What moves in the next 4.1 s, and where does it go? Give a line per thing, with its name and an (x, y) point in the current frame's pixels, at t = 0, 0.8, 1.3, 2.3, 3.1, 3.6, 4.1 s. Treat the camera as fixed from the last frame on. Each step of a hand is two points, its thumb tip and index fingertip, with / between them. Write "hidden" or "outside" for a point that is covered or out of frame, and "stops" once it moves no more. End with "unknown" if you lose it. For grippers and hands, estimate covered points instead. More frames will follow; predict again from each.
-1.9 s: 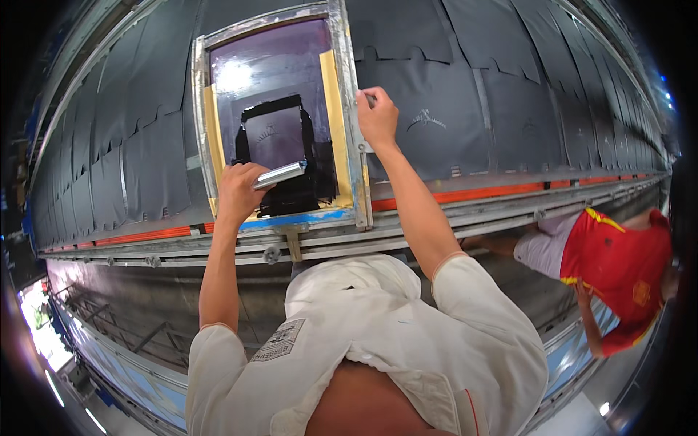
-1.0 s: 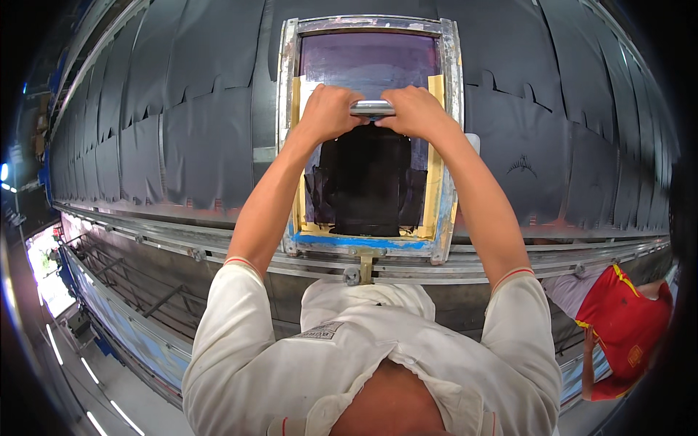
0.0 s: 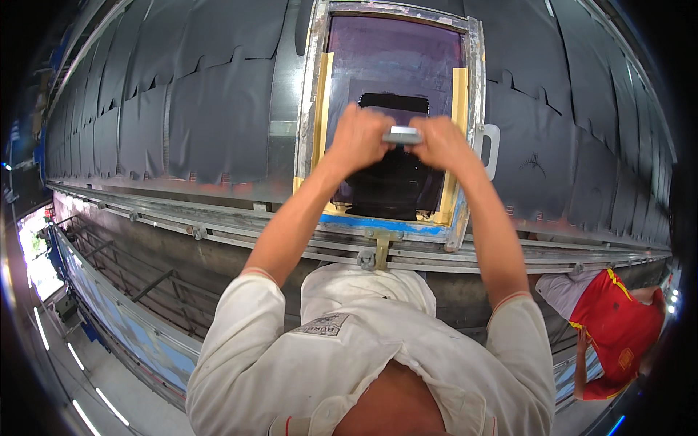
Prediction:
metal screen-printing frame with purple mesh: (392, 118) (371, 114) (217, 95) (217, 106) (217, 106) (217, 106) (233, 108)
squeegee with silver handle: (401, 136) (367, 184) (195, 172) (208, 82) (219, 75) (210, 154) (212, 86)
left hand: (388, 142)/(386, 135) (345, 190)/(355, 176) (196, 179)/(191, 171) (204, 95)/(200, 85) (213, 89)/(211, 78) (203, 160)/(197, 154) (203, 100)/(207, 91)
right hand: (409, 146)/(415, 138) (481, 111)/(481, 118) (304, 71)/(313, 77) (215, 88)/(226, 74) (227, 84)/(234, 71) (217, 167)/(220, 143) (316, 83)/(327, 84)

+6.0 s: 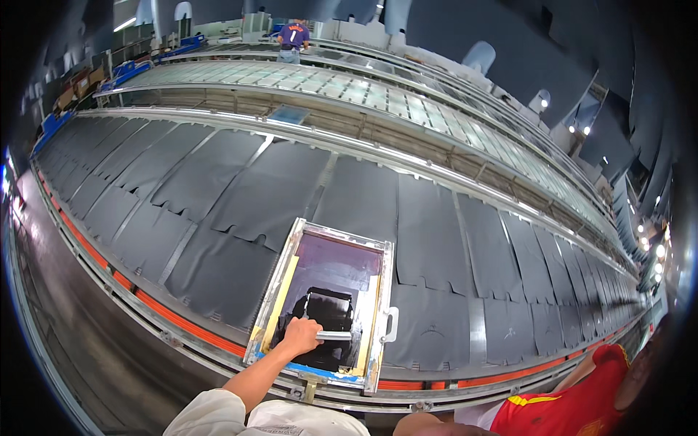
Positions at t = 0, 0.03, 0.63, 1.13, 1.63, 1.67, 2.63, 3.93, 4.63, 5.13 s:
squeegee with silver handle: (328, 336) (330, 333) (337, 334) (328, 333) (346, 339) (347, 340) (284, 313) (342, 287) (336, 316) (329, 331)
left hand: (322, 340)/(317, 332) (323, 339)/(318, 331) (331, 340)/(322, 330) (316, 336)/(323, 328) (337, 334)/(349, 338) (337, 333)/(349, 338) (287, 323)/(274, 320) (332, 290)/(333, 286) (326, 317)/(328, 313) (320, 329)/(323, 324)
right hand: (395, 361)/(396, 345) (394, 360)/(395, 344) (385, 369)/(380, 357) (401, 398)/(398, 402) (387, 430)/(379, 435) (388, 431)/(380, 435) (390, 415)/(393, 424) (346, 293)/(351, 286) (341, 323)/(346, 317) (337, 335)/(340, 327)

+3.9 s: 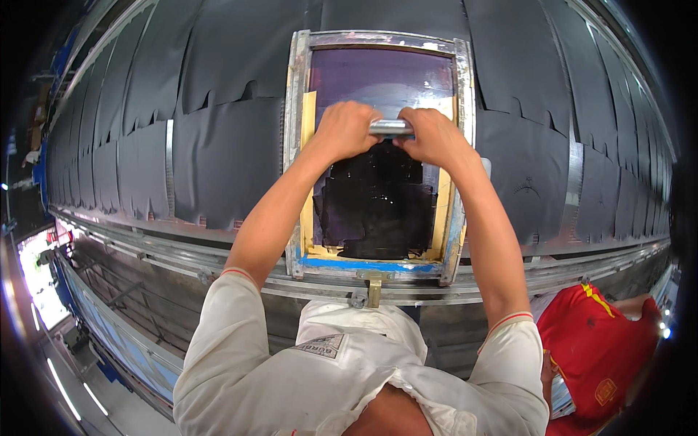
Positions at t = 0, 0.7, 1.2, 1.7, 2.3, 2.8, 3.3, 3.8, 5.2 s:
metal screen-printing frame with purple mesh: (380, 153) (380, 153) (380, 153) (379, 151) (254, 142) (248, 153) (253, 155) (257, 156) (244, 158)
squeegee with silver handle: (389, 129) (387, 178) (381, 203) (383, 224) (245, 206) (237, 202) (239, 193) (243, 250) (247, 186)
left hand: (373, 135)/(373, 128) (372, 183)/(375, 177) (367, 202)/(370, 195) (358, 228)/(372, 213) (239, 212)/(239, 203) (233, 208)/(232, 201) (232, 198)/(233, 192) (233, 250)/(235, 243) (238, 188)/(236, 184)
right hand: (398, 140)/(404, 125) (397, 187)/(402, 176) (393, 205)/(396, 193) (480, 144)/(483, 146) (343, 134)/(354, 135) (329, 138)/(340, 142) (332, 133)/(340, 132) (333, 130)/(345, 129) (258, 187)/(260, 180)

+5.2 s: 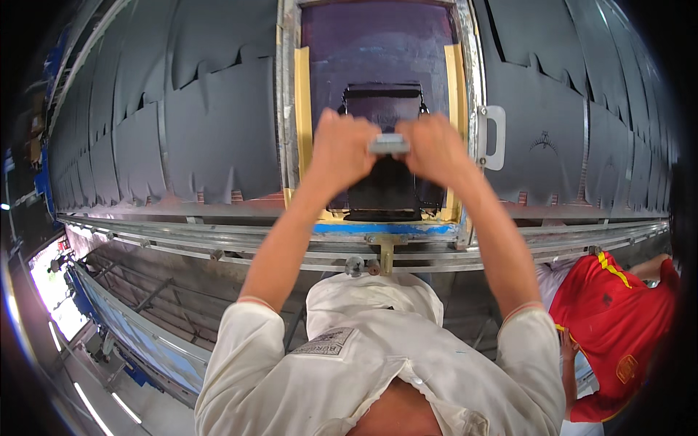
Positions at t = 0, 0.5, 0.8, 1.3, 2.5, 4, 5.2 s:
metal screen-printing frame with purple mesh: (378, 109) (378, 109) (378, 109) (379, 105) (302, 110) (304, 119) (305, 108)
squeegee with silver handle: (388, 144) (383, 78) (390, 157) (387, 122) (286, 170) (291, 170) (295, 176)
left hand: (375, 146)/(372, 142) (378, 92)/(368, 86) (377, 158)/(374, 150) (376, 133)/(371, 128) (285, 179)/(277, 173) (294, 182)/(280, 171) (292, 184)/(293, 175)
right hand: (401, 147)/(406, 138) (396, 90)/(403, 82) (397, 162)/(405, 148) (493, 96)/(497, 93) (375, 99)/(385, 98) (371, 104)/(384, 97) (393, 98)/(394, 95)

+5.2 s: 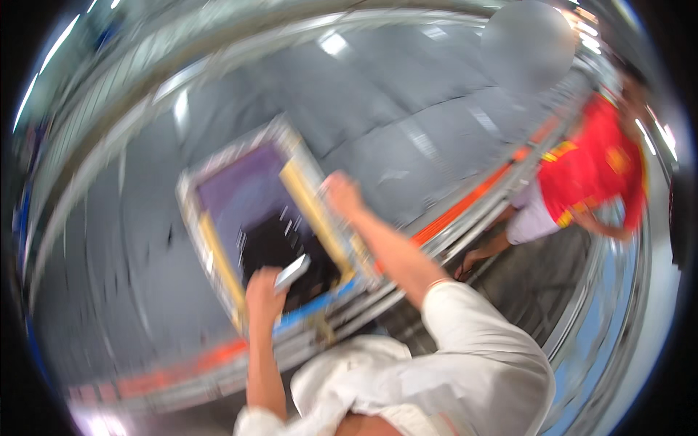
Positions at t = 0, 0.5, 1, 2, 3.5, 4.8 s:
metal screen-printing frame with purple mesh: (270, 229) (269, 236) (269, 236) (269, 236) (257, 249) (243, 252)
squeegee with silver handle: (287, 276) (275, 232) (285, 250) (297, 277) (290, 327) (256, 270)
left hand: (287, 284)/(285, 276) (272, 245)/(266, 239) (278, 259)/(275, 253) (290, 286)/(287, 282) (279, 337)/(280, 323) (247, 279)/(243, 272)
right hand: (330, 188)/(330, 187) (283, 212)/(285, 202) (296, 250)/(296, 243) (302, 278)/(299, 262) (313, 192)/(317, 195) (267, 272)/(267, 262)

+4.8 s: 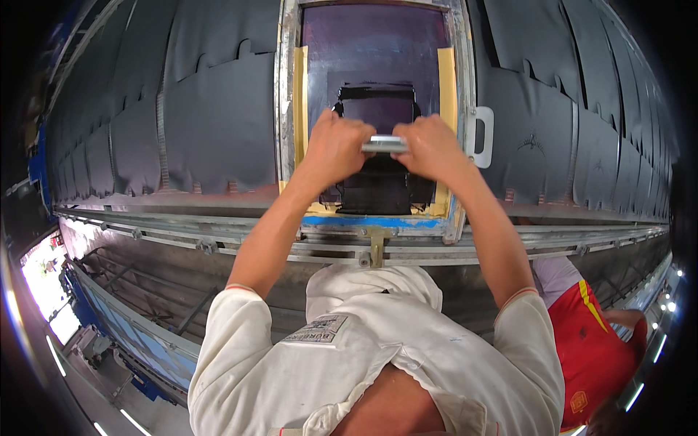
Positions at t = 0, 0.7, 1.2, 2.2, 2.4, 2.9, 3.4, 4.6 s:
metal screen-printing frame with purple mesh: (374, 111) (374, 111) (373, 112) (356, 106) (353, 111) stops
squeegee with silver handle: (384, 144) (386, 170) (380, 87) (344, 168) (344, 170) (351, 86) (355, 125) (346, 204)
left hand: (367, 148)/(367, 139) (370, 172)/(369, 165) (367, 103)/(371, 88) (333, 174)/(333, 165) (337, 180)/(335, 171) (343, 98)/(336, 87) (345, 134)/(340, 124) (331, 209)/(338, 199)
right hand: (397, 154)/(403, 142) (399, 176)/(399, 162) (477, 106)/(477, 109) (449, 98)/(450, 98) (448, 100)/(451, 98) (359, 97)/(367, 85) (362, 137)/(371, 125) (450, 101)/(454, 100)

